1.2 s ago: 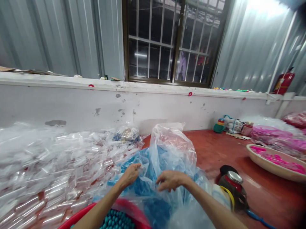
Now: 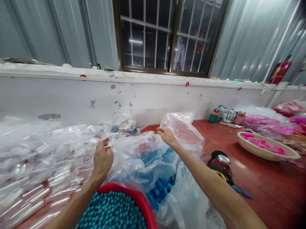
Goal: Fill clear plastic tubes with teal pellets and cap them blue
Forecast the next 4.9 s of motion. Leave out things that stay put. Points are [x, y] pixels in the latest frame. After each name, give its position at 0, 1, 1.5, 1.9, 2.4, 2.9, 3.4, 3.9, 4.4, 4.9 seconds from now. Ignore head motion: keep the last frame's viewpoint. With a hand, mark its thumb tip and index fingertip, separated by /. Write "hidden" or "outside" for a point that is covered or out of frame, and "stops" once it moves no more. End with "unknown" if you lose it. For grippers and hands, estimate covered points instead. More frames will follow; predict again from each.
clear plastic bag of blue caps: [160, 169] [163, 163] stops
handful of blue caps: hidden hidden [152, 167] [144, 171] [133, 183] [123, 214] outside [122, 226] stops
right hand: [158, 132]/[155, 133] [158, 157]/[158, 155] [153, 153]/[149, 157] [145, 154]/[142, 155] [136, 169]/[133, 165] [115, 206]/[112, 190] outside outside outside unknown

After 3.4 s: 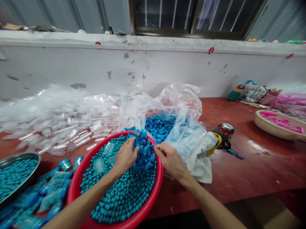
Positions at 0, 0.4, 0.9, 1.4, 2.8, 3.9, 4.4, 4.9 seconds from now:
handful of blue caps: [142, 153] [137, 150] stops
clear plastic tube: hidden hidden [107, 186] [104, 191] [122, 178] [111, 186] stops
blue tube cap: hidden hidden hidden hidden [152, 157] [121, 169] [122, 170] [121, 173]
left hand: [138, 147]/[136, 137] [117, 166]/[117, 158] [110, 171]/[113, 165] [99, 185]/[107, 175] [133, 170]/[133, 171] [122, 176]/[121, 176] [120, 177]/[122, 173] [121, 178]/[125, 169]
right hand: [157, 150]/[152, 153] [157, 181]/[154, 173] [159, 191]/[157, 180] unknown

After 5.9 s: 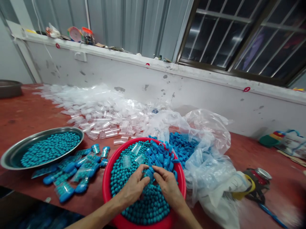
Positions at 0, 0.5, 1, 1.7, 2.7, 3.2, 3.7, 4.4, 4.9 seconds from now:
clear plastic tube: [146, 181] [147, 186] [108, 169] [93, 196] stops
clear plastic tube: [140, 159] [140, 159] [140, 159] [140, 171] [150, 176] [146, 183] [146, 180] stops
blue tube cap: [149, 174] [149, 174] [112, 162] [95, 184] stops
blue tube cap: hidden hidden hidden hidden [164, 161] [152, 173] [151, 175] [154, 175] [150, 169]
left hand: [151, 177]/[152, 171] [151, 177]/[153, 172] [112, 164]/[116, 157] [142, 173]/[143, 172] [156, 173]/[152, 174] [153, 175]/[151, 176] [152, 181]/[151, 178] [156, 178]/[155, 176] [155, 175]/[156, 167]
right hand: [154, 173]/[151, 164] [141, 195]/[148, 170] [146, 186]/[144, 170] [141, 174]/[139, 172] [162, 163]/[161, 160] [157, 178]/[150, 170] [156, 177]/[149, 174] [161, 180]/[157, 171] [146, 195]/[150, 164]

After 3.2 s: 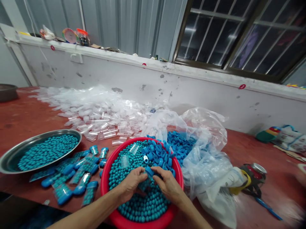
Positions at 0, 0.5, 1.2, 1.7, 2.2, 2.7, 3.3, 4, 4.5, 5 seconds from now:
clear plastic tube: [144, 181] [144, 179] [147, 181] [146, 179] [149, 183] [147, 186] [114, 181] [76, 176] stops
clear plastic tube: [125, 162] [125, 162] [125, 162] [125, 162] [125, 162] [125, 162] [125, 162] [120, 159] [132, 173] [141, 176]
blue tube cap: [150, 171] [149, 173] [151, 173] [148, 168] [149, 172] [147, 174] [117, 178] [76, 184] stops
left hand: [151, 174]/[149, 175] [149, 179]/[149, 176] [153, 176]/[153, 174] [152, 173]/[153, 165] [154, 176]/[155, 173] [153, 177]/[153, 175] [102, 158]/[103, 150] [119, 160]/[121, 151] [132, 176]/[134, 174] [152, 174]/[150, 174]
right hand: [155, 177]/[148, 169] [154, 176]/[147, 173] [159, 178]/[155, 169] [144, 193]/[148, 163] [143, 196]/[148, 168] [141, 199]/[145, 169] [131, 169]/[127, 155] [123, 163]/[122, 158] [145, 162]/[145, 158] [156, 153]/[152, 145]

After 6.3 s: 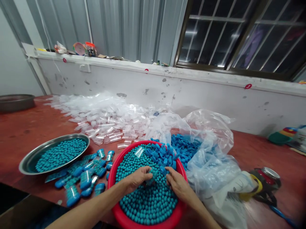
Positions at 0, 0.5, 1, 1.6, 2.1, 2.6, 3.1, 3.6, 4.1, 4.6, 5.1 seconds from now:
clear plastic tube: [150, 177] [148, 181] [150, 187] [150, 187] [145, 185] [145, 185] [146, 188] [116, 173] [81, 176] stops
clear plastic tube: [139, 151] [139, 151] [139, 151] [139, 151] [139, 151] [139, 151] [139, 151] [139, 151] [139, 150] [143, 179] [143, 179]
blue tube cap: [164, 171] [163, 176] [153, 179] [153, 180] [148, 176] [148, 177] [146, 178] [120, 167] [75, 184] stops
left hand: [155, 177]/[153, 177] [149, 183]/[151, 180] [155, 185]/[156, 173] [155, 184]/[156, 174] [151, 177]/[150, 171] [150, 180]/[150, 174] [152, 181]/[155, 174] [121, 169]/[123, 161] [127, 164]/[129, 156] [142, 176]/[144, 176] unknown
right hand: [166, 174]/[163, 173] [161, 173]/[169, 183] [157, 174]/[157, 188] [155, 176]/[152, 188] [156, 178]/[157, 179] [154, 179]/[153, 168] [139, 203]/[145, 167] [151, 187]/[151, 169] [140, 153]/[135, 150] [149, 182]/[147, 176] [168, 186]/[165, 180]

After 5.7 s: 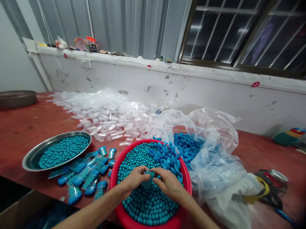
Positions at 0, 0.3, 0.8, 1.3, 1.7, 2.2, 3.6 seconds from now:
clear plastic tube: [147, 179] [140, 182] [141, 180] [146, 180] [145, 184] [145, 186] [144, 191]
blue tube cap: hidden [155, 148] [146, 168] [151, 170] [149, 174] [149, 175] [145, 180]
left hand: [152, 176]/[150, 174] [146, 173]/[144, 175] [148, 172]/[147, 171] [150, 174]/[151, 168] [150, 177]/[151, 170] [151, 179]/[152, 171] [151, 181]/[153, 178]
right hand: [156, 176]/[151, 170] [152, 155]/[152, 152] [153, 172]/[149, 172] [157, 175]/[152, 168] [156, 178]/[151, 173] [157, 181]/[150, 178] [142, 202]/[144, 169]

